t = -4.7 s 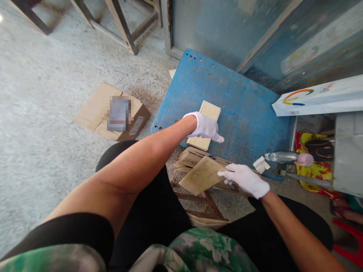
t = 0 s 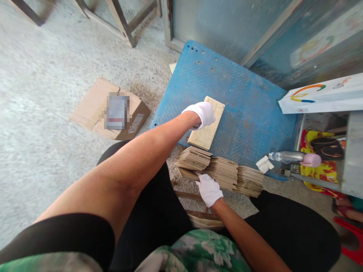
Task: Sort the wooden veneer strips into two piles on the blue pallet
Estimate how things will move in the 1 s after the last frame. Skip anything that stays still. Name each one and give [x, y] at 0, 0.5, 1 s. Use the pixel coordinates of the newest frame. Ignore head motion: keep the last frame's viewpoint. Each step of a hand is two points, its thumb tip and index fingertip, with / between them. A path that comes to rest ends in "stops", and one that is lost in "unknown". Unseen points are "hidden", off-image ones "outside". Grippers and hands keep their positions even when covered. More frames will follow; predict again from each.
speckled wooden veneer strip: [190, 175] [197, 178] [232, 144]
right hand: [198, 183]/[200, 180] [206, 180]/[210, 182] [259, 141]/[265, 144]

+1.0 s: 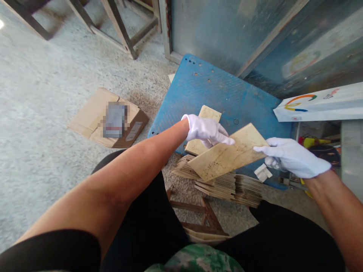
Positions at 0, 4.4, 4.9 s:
speckled wooden veneer strip: [228, 153] [205, 131] [205, 131]
right hand: [254, 151]/[261, 154] [192, 189]/[196, 174] [193, 192]/[193, 185]

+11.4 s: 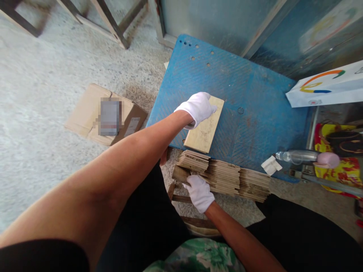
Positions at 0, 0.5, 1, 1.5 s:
pale wooden veneer strip: [181, 175] [197, 175] [218, 129] [208, 124]
right hand: [186, 184]/[188, 182] [208, 167]/[213, 169] [252, 107]/[248, 111] [223, 107]/[225, 114]

